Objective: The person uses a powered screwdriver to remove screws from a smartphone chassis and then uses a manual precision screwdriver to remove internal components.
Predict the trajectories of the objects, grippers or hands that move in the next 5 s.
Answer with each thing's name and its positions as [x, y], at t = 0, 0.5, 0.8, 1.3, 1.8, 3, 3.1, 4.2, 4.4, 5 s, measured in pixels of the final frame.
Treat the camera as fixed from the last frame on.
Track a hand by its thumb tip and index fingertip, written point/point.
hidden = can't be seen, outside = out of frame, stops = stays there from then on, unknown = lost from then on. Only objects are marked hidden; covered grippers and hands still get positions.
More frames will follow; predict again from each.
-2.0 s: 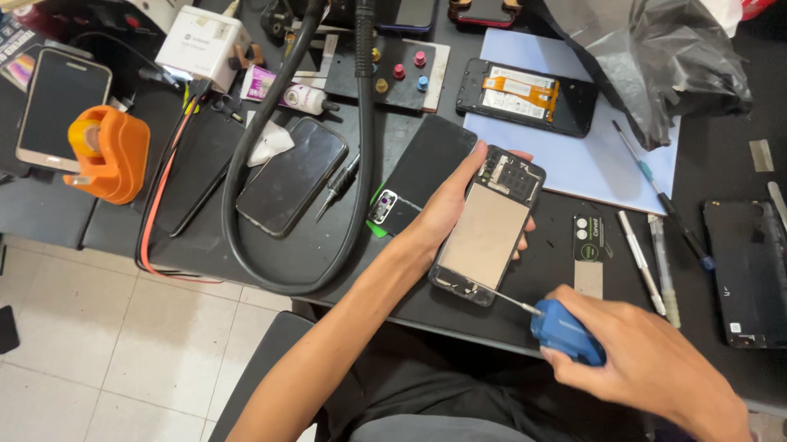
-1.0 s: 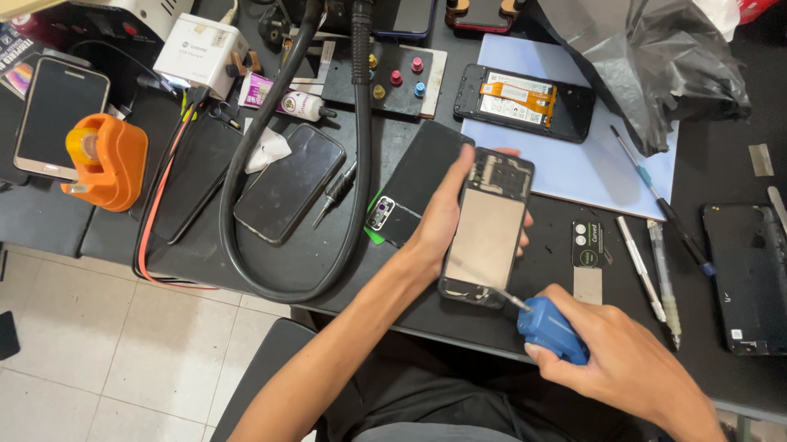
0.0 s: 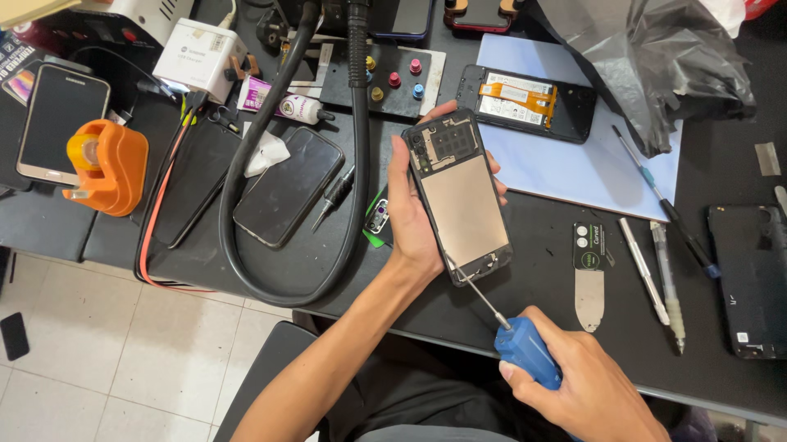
black phone chassis with silver plate: [457, 198] [459, 198] [465, 197] [511, 256] [453, 214] [510, 280] [512, 289] [526, 295] stops
blue powered screwdriver: [530, 355] [530, 355] [534, 357] [650, 335] [606, 347] [679, 331] [677, 331] [672, 325] [685, 335] [697, 343]
left hand: [389, 138]/[455, 105] [390, 138]/[454, 105] [400, 133]/[467, 102] [526, 199]/[520, 190] [465, 142]/[471, 136] [523, 220]/[507, 197] [532, 225]/[516, 202] [570, 274]/[548, 267] [574, 289]/[549, 278] [574, 324]/[552, 305]
right hand: [501, 369]/[519, 343] [503, 370]/[520, 348] [506, 375]/[517, 345] [615, 314]/[608, 285] [608, 309]/[554, 320] [657, 300]/[626, 297] [648, 304]/[619, 300] [633, 346]/[610, 282] [650, 359]/[618, 303] [682, 381]/[642, 322]

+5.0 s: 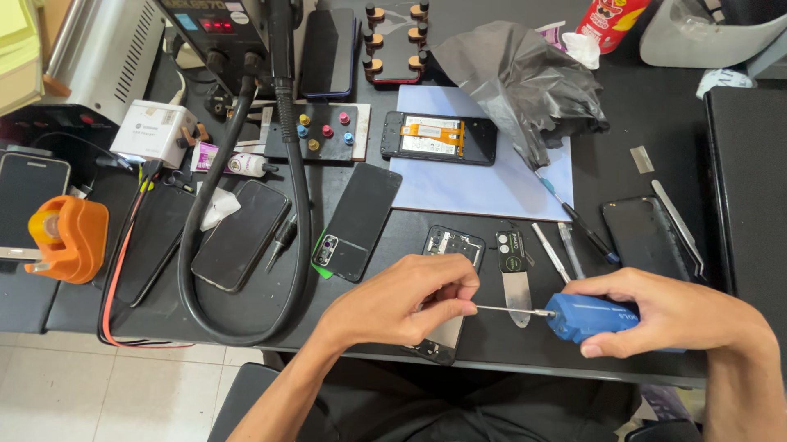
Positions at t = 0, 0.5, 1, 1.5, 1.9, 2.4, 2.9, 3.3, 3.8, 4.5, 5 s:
black phone chassis with silver plate: [445, 295] [445, 295] [445, 295] [445, 295] [444, 283] [443, 286] [414, 242] stops
blue powered screwdriver: [599, 322] [708, 302] [562, 301] [516, 323] [507, 326] [513, 321] [518, 323] [503, 330] [492, 326] stops
left hand: [471, 313]/[453, 301] [380, 260]/[373, 252] [388, 224]/[408, 213] [430, 289]/[418, 237] [448, 301]/[431, 228] [446, 304]/[461, 243] [395, 213]/[445, 228] stops
right hand: [588, 356]/[560, 313] [631, 316]/[602, 282] [528, 287]/[523, 280] [496, 296]/[476, 282] [502, 292]/[476, 284] [512, 283]/[483, 281] [495, 343]/[502, 290] [490, 353]/[497, 308] [470, 344]/[490, 306] [461, 344]/[477, 297] [467, 342]/[485, 309]

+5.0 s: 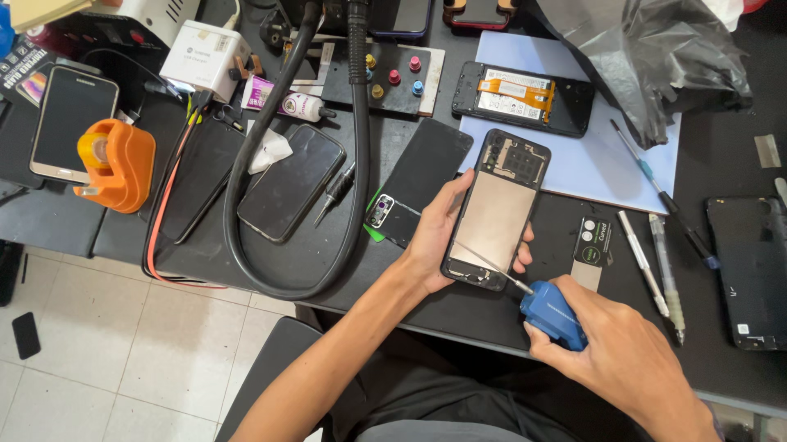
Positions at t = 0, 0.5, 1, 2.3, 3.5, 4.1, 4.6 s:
black phone chassis with silver plate: [496, 210] [496, 207] [494, 206] [463, 191] [451, 187] [468, 195] [463, 194]
blue powered screwdriver: [553, 317] [552, 319] [553, 321] [540, 335] [515, 343] [568, 340] [596, 360]
left hand: [468, 171]/[529, 200] [465, 170]/[527, 199] [464, 171]/[527, 200] [420, 166]/[495, 177] [406, 169]/[481, 172] [425, 166]/[502, 184] [422, 162]/[494, 180]
right hand: [528, 329]/[551, 296] [523, 331]/[550, 294] [526, 335]/[550, 295] [520, 352]/[543, 304] [487, 353]/[520, 315] [551, 363]/[571, 316] [568, 374]/[584, 334]

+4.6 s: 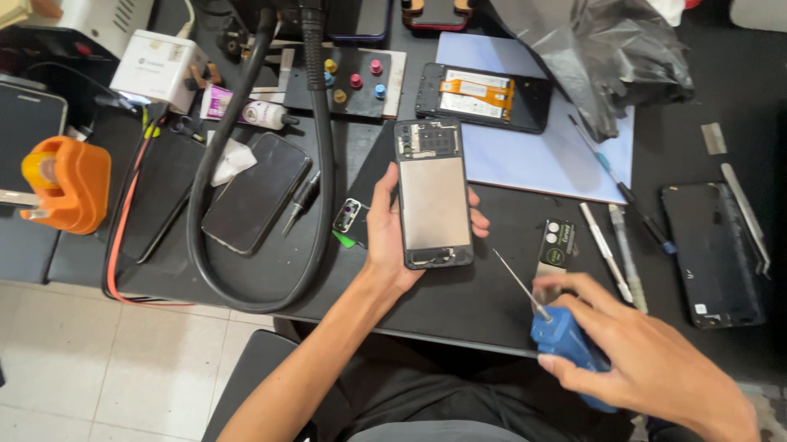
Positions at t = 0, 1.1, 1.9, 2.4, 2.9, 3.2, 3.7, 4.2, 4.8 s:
black phone chassis with silver plate: [434, 194] [460, 205] stops
blue powered screwdriver: [571, 350] [559, 313] [554, 311] [561, 315] [550, 311] [548, 311] stops
left hand: [391, 164]/[463, 179] [426, 166]/[491, 190] [437, 169]/[498, 195] [437, 170]/[497, 196] [433, 168]/[497, 193] stops
right hand: [545, 365]/[558, 325] [545, 336]/[549, 288] [542, 337]/[541, 289] [551, 342]/[553, 286] [541, 334]/[541, 291] [538, 337]/[537, 287] [539, 336]/[534, 288] [532, 333]/[528, 285] [535, 332]/[537, 286]

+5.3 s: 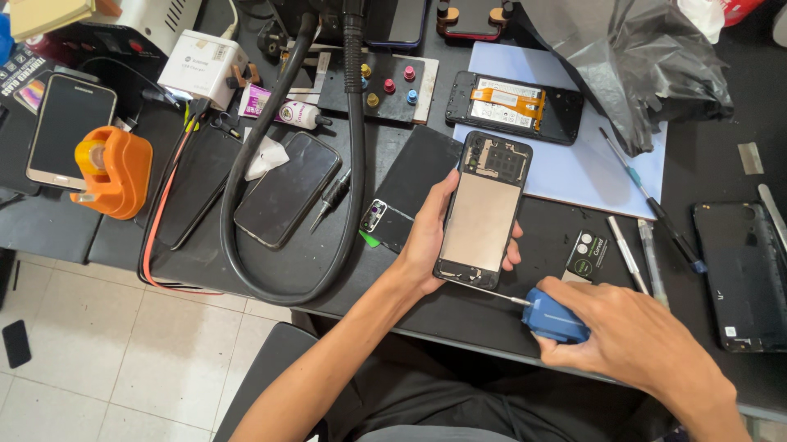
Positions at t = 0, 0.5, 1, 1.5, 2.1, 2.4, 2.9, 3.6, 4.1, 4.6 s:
black phone chassis with silver plate: [483, 211] [483, 208] [481, 210] [481, 210] [478, 205] [477, 204] [470, 197] [468, 199] [473, 201] [478, 204]
blue powered screwdriver: [556, 318] [555, 314] [557, 317] [556, 317] [556, 319] [552, 323] [551, 323] [526, 348] [528, 351] [535, 353]
left hand: [453, 171]/[514, 198] [452, 170]/[514, 196] [449, 170]/[514, 195] [448, 170]/[513, 195] [442, 170]/[510, 193] [442, 170]/[510, 193] [428, 169]/[500, 184] [429, 167]/[500, 185] [436, 167]/[506, 189] [444, 169]/[510, 191]
right hand: [546, 340]/[548, 294] [546, 335]/[553, 293] [543, 341]/[549, 299] [544, 341]/[551, 303] [545, 344]/[546, 298] [539, 347]/[543, 304] [527, 342]/[543, 308] [500, 367]/[520, 344] [500, 371]/[520, 336] [512, 378]/[524, 334]

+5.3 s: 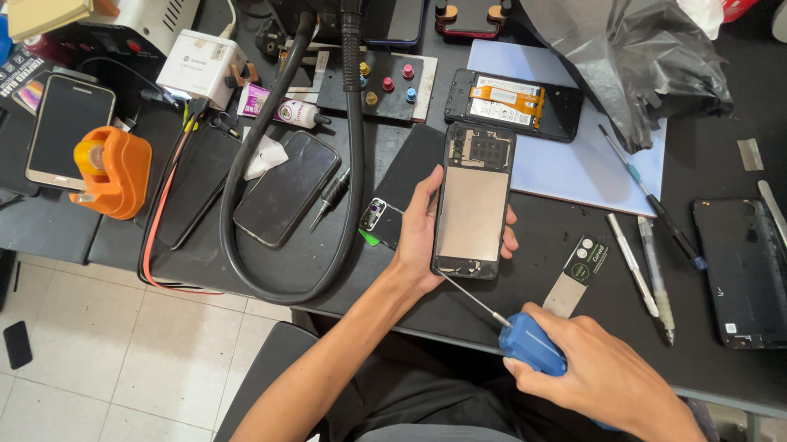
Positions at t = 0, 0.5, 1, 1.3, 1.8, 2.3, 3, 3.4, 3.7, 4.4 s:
black phone chassis with silver plate: [473, 201] [476, 203] [470, 200] [470, 198] [462, 196] [464, 196] [467, 203] [482, 213] [495, 216] [429, 203]
blue powered screwdriver: [534, 346] [531, 330] [531, 349] [529, 346] [523, 348] [529, 346] [602, 379] [700, 321] [774, 261] outside
flat metal pry tool with black label: [574, 279] [574, 279] [574, 279] [574, 279] [574, 279] [574, 279] [578, 281] [595, 267] stops
left hand: [438, 166]/[507, 189] [440, 168]/[510, 190] [432, 167]/[503, 187] [430, 166]/[502, 184] [423, 167]/[497, 186] [423, 167]/[497, 185] [425, 171]/[500, 185] [469, 187]/[505, 186] [498, 199]/[505, 173] [416, 182]/[413, 156]
right hand: [513, 370]/[530, 341] [499, 342]/[523, 316] [502, 370]/[520, 327] [501, 364]/[528, 347] [495, 365]/[513, 348] [503, 365]/[521, 348] [583, 411]/[581, 365] [655, 327]/[671, 276] [730, 238]/outside [526, 344]/[530, 292]

